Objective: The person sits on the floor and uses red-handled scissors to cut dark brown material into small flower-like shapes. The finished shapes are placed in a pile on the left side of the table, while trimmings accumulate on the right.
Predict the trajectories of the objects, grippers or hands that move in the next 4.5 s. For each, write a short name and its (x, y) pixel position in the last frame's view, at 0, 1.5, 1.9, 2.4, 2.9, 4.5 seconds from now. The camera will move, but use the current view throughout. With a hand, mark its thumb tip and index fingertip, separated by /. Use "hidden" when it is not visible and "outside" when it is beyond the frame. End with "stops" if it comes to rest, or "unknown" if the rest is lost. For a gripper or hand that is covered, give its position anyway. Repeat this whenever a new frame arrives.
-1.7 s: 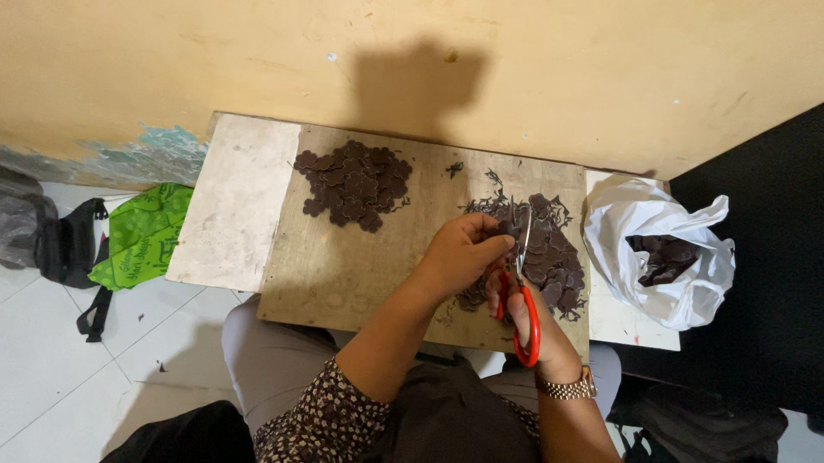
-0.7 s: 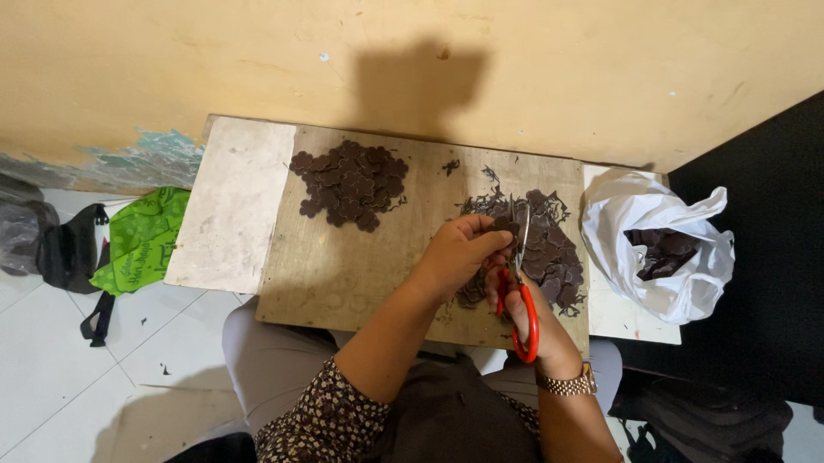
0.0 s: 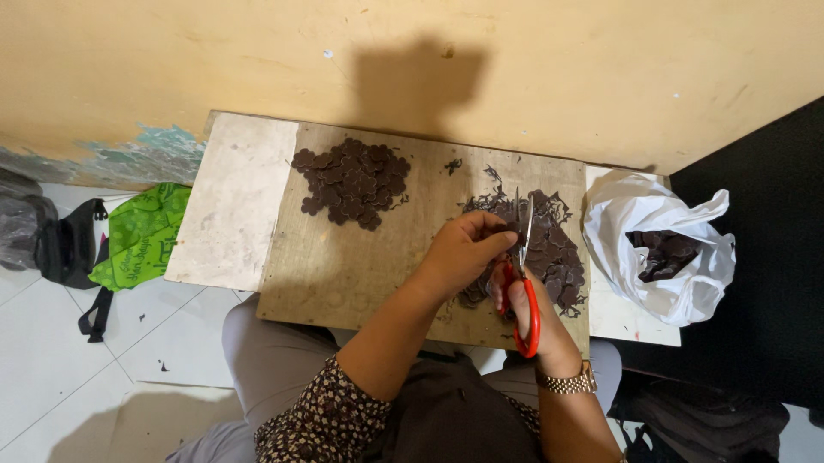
red-handled scissors: (519, 268) (521, 265) (531, 261) (507, 277) stops
dark brown flower-shaped piece: (507, 229) (505, 230) (508, 229) (503, 233) (392, 206) hidden
left hand: (510, 239)/(507, 234) (505, 227)/(503, 225) (508, 241)/(512, 228) (510, 247)/(513, 232) (407, 202)/(393, 188) outside
right hand: (522, 286)/(497, 290) (519, 274)/(507, 293) (525, 265)/(510, 282) (488, 268)/(483, 286) (482, 268)/(482, 283) (484, 280)/(485, 297)

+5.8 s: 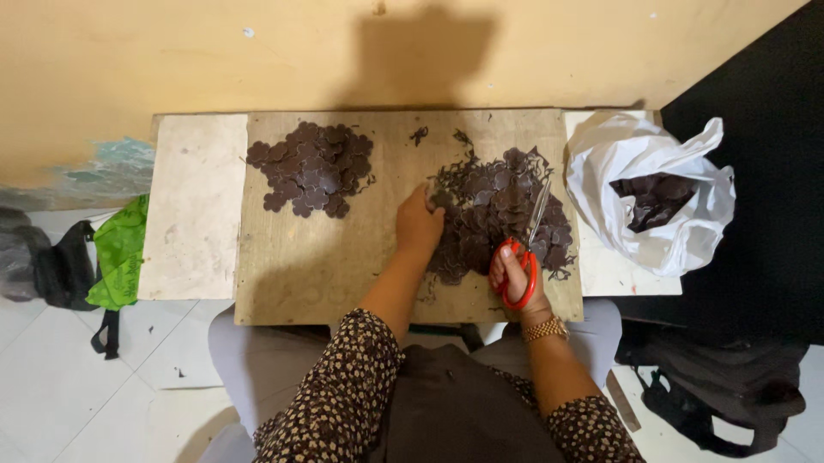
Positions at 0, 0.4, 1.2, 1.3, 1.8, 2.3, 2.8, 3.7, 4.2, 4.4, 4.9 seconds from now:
red-handled scissors: (528, 244) (530, 240) (578, 138) (586, 153) (533, 218) (498, 227) (505, 231) (505, 230) (505, 231) (505, 232) (584, 217)
dark brown flower-shaped piece: (439, 202) (445, 202) (485, 167) (487, 176) (490, 169) (485, 158) (493, 170) (493, 176) (491, 173) (490, 174) (507, 205)
left hand: (448, 201)/(434, 178) (450, 194)/(440, 190) (475, 179)/(476, 165) (477, 182)/(479, 173) (475, 175)/(472, 170) (479, 171)/(471, 171) (492, 184)/(479, 183) (491, 189)/(482, 193) (492, 186)/(484, 189) (491, 185)/(484, 186) (484, 218)/(492, 216)
right hand: (500, 236)/(500, 261) (500, 229)/(500, 255) (504, 176)/(529, 169) (510, 186)/(533, 182) (488, 230)/(499, 232) (460, 259)/(463, 242) (471, 258)/(466, 240) (487, 253)/(462, 245) (506, 254)/(472, 253) (506, 249)/(476, 252) (536, 238)/(531, 233)

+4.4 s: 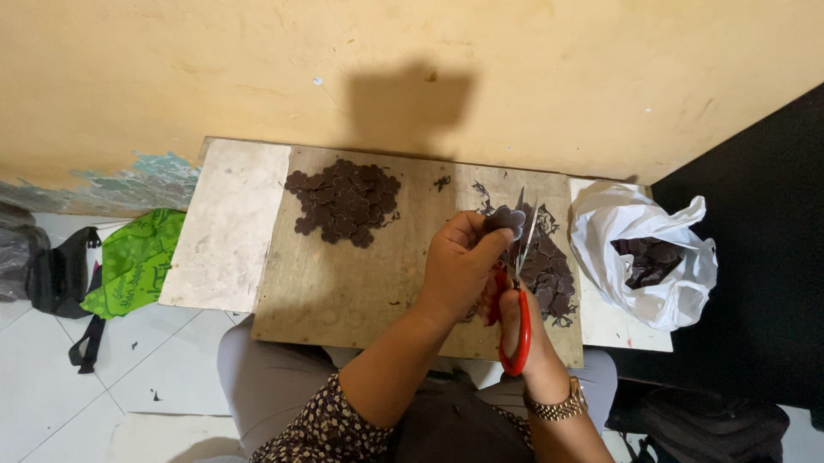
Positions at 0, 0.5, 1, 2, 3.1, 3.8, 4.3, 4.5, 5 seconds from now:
red-handled scissors: (514, 277) (588, 269) (599, 275) (516, 275) stops
dark brown flower-shaped piece: (506, 223) (520, 250) (526, 249) (510, 229) (506, 228) stops
left hand: (506, 232)/(499, 233) (499, 260)/(507, 259) (513, 260)/(515, 252) (506, 236)/(496, 234) (503, 235)/(493, 235) stops
right hand: (515, 291)/(484, 294) (544, 283)/(539, 279) (534, 272)/(554, 275) (501, 287)/(476, 289) (517, 292)/(484, 298) (513, 292)/(490, 306) stops

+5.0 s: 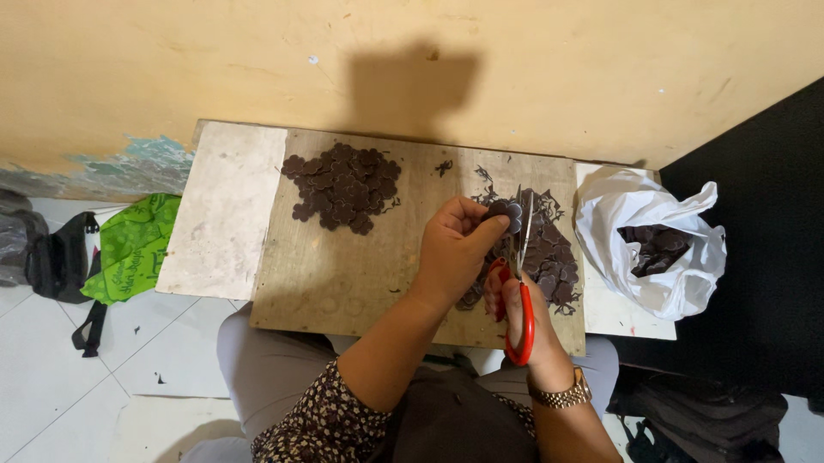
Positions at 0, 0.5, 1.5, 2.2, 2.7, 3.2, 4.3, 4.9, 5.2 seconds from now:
red-handled scissors: (515, 265) (516, 267) (519, 269) (521, 270) (522, 270) (520, 272) (518, 273) (523, 282) (526, 280)
dark brown flower-shaped piece: (505, 216) (501, 217) (503, 213) (508, 218) (509, 218) (504, 222) (504, 231) (512, 240) (518, 244)
left hand: (502, 220)/(492, 219) (499, 220)/(489, 218) (505, 218)/(496, 206) (509, 229)/(493, 200) (510, 228)/(494, 202) (506, 230)/(490, 205) (506, 237)/(491, 214) (513, 247)/(507, 245) (517, 250)/(512, 251)
right hand: (517, 284)/(494, 296) (514, 283)/(497, 299) (512, 281)/(501, 300) (514, 287)/(499, 294) (520, 287)/(504, 299) (514, 287)/(502, 302) (513, 296)/(499, 300) (524, 310)/(490, 302) (526, 309)/(492, 293)

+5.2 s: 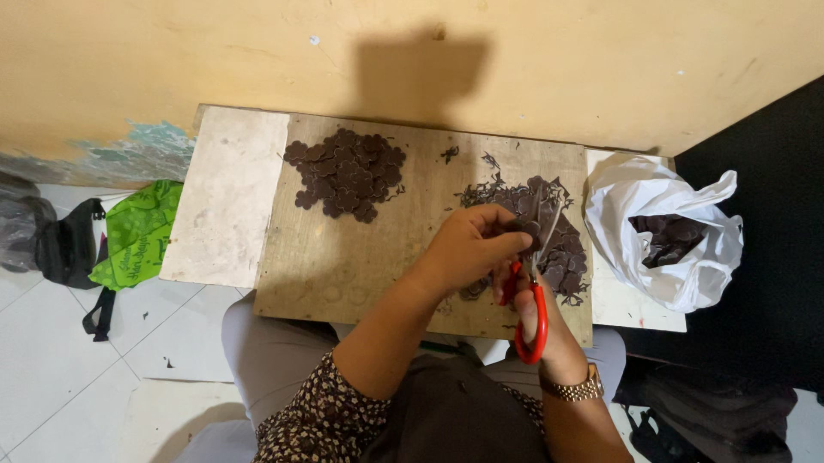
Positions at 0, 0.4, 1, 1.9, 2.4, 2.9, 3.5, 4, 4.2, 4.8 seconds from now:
dark brown flower-shaped piece: (525, 233) (527, 234) (523, 231) (523, 229) (523, 229) (519, 228) (510, 224) (508, 220) stops
left hand: (524, 240)/(519, 240) (529, 242)/(520, 244) (524, 236)/(519, 237) (523, 231)/(518, 235) (523, 232)/(519, 237) (518, 232)/(517, 233) (513, 226)/(510, 229) (511, 221)/(508, 225) (509, 221)/(510, 222) (512, 216)/(510, 217)
right hand: (533, 300)/(498, 283) (529, 290)/(501, 273) (528, 283)/(499, 269) (527, 282)/(499, 278) (527, 284)/(500, 279) (524, 280)/(505, 291) (519, 280)/(504, 294) (518, 278)/(504, 293) stops

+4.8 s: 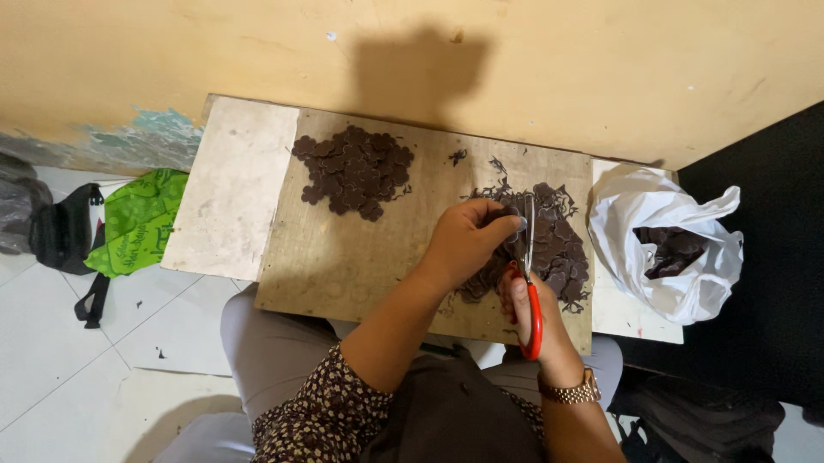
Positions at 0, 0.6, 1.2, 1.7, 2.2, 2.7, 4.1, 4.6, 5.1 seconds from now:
left hand: (516, 222)/(514, 223) (512, 222)/(512, 221) (512, 231)/(510, 232) (514, 232)/(511, 232) (514, 229)/(512, 229) (518, 226)/(516, 231) (519, 232)/(516, 237) (514, 235)/(509, 238) (512, 232)/(507, 234)

